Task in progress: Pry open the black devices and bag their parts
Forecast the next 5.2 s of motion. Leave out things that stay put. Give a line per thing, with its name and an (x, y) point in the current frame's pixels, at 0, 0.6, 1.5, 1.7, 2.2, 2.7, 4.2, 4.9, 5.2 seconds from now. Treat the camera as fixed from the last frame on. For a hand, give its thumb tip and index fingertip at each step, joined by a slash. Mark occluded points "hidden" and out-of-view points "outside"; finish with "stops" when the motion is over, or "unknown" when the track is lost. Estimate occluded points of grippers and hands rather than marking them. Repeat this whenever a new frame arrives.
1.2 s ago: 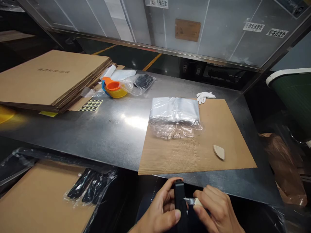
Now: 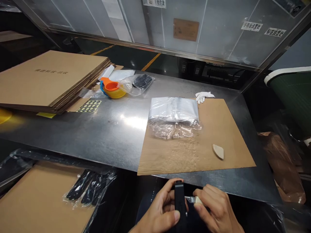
black plastic device shell: hidden hidden hidden hidden hidden hidden (171, 173) (166, 147) (166, 147)
small utility knife: (193, 200) (193, 199) (194, 194) (196, 196) (196, 198) (197, 199) (196, 150) (192, 146) (192, 146)
left hand: (180, 215)/(184, 183) (180, 215)/(183, 182) (181, 215)/(184, 184) (180, 212)/(184, 184) (182, 215)/(185, 185) (183, 220)/(186, 186) (168, 172)/(169, 171) unknown
right hand: (196, 205)/(195, 205) (196, 202)/(195, 201) (197, 199)/(194, 200) (198, 199)/(194, 200) (199, 202)/(195, 200) (198, 202)/(197, 205) (199, 154)/(197, 149) (185, 122)/(185, 118) (184, 122)/(185, 121)

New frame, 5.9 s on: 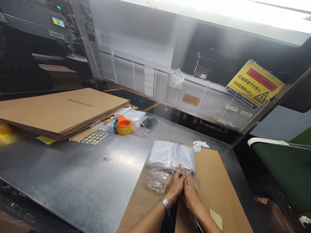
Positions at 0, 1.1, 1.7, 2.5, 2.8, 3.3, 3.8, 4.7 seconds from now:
large pack of plastic bags: (172, 157) (171, 155) (174, 138) (147, 146) stops
crumpled clear plastic bag: (168, 180) hidden (173, 157) (183, 160) (182, 160) (187, 160) (188, 163) (182, 161)
left hand: (185, 179)/(185, 165) (176, 174)/(180, 160) (171, 132)/(171, 131) (143, 155)/(152, 151) (168, 166)/(173, 147) (180, 159)/(178, 156) (183, 166)/(181, 156) (152, 152)/(154, 153)

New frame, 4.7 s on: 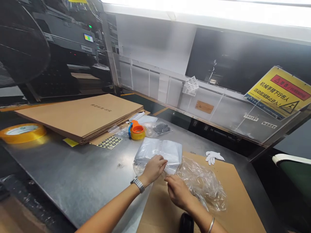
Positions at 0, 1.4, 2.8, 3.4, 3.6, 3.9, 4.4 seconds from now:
thin bundle of small plastic bags: hidden hidden hidden hidden (170, 157) (171, 160) (228, 176)
left hand: (166, 163)/(168, 164) (171, 148)/(170, 146) (166, 149)/(165, 148) (165, 149)/(164, 148) (165, 149)/(164, 149) (161, 150)/(165, 145) (199, 186)/(196, 167)
right hand: (171, 185)/(163, 181) (165, 161)/(167, 156) (165, 161)/(166, 156) (164, 163)/(165, 159) (162, 168)/(163, 163) (170, 162)/(168, 164) (228, 178)/(225, 174)

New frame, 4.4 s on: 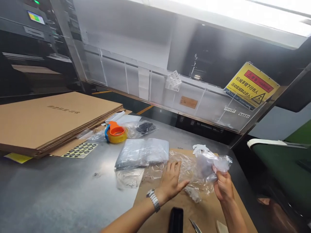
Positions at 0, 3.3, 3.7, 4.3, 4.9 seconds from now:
crumpled clear plastic bag: (187, 175) (179, 173) (180, 173) (175, 170) (175, 170)
thin bundle of small plastic bags: (212, 165) (177, 162) stops
left hand: (186, 179)/(182, 162) (183, 194)/(182, 180) (184, 192)/(183, 185) (179, 199)/(177, 187) (132, 164)/(129, 153)
right hand: (212, 167)/(209, 164) (153, 160)/(154, 156) (153, 161)/(153, 156) (147, 165)/(146, 159) (135, 161)/(134, 156)

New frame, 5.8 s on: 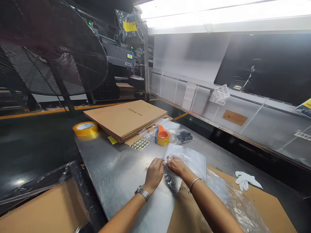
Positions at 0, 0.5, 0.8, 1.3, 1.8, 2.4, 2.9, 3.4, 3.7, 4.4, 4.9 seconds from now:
crumpled clear plastic bag: (230, 203) (230, 203) (230, 203) (230, 203) (230, 203) (230, 203) (244, 228) (249, 216) (251, 211) (253, 201) (252, 200)
thick bundle of small plastic bags: hidden hidden (174, 154) (174, 160) (177, 166) (220, 200) outside (237, 230) (224, 217) hidden hidden
left hand: (161, 164)/(166, 162) (162, 163)/(167, 164) (163, 164)/(167, 163) (160, 165)/(164, 161) (170, 188)/(172, 178) (177, 187)/(177, 174) (233, 208)/(235, 203) (227, 192)/(230, 194) (220, 184)/(222, 178) (231, 210)/(238, 203) (217, 193)/(224, 186)
right hand: (167, 168)/(167, 163) (166, 162)/(166, 157) (165, 160)/(165, 154) (169, 176)/(168, 170) (180, 171)/(180, 168) (237, 204)/(229, 199) outside (228, 211)/(231, 210) (218, 195)/(217, 191) unknown

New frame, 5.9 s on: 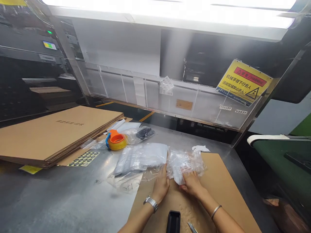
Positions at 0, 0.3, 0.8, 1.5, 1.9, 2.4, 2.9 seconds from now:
thick bundle of small plastic bags: (181, 167) (181, 163) (179, 161) stops
left hand: (165, 178)/(167, 165) (171, 167)/(170, 163) (173, 169)/(171, 161) (176, 182)/(175, 180) (175, 185)/(176, 185) (171, 196)/(175, 196) (169, 195)/(180, 182)
right hand: (179, 187)/(180, 174) (179, 173)/(179, 168) (179, 168)/(179, 165) (179, 169)/(179, 165) (179, 178)/(179, 173) (173, 168)/(174, 164) (181, 177)/(180, 169)

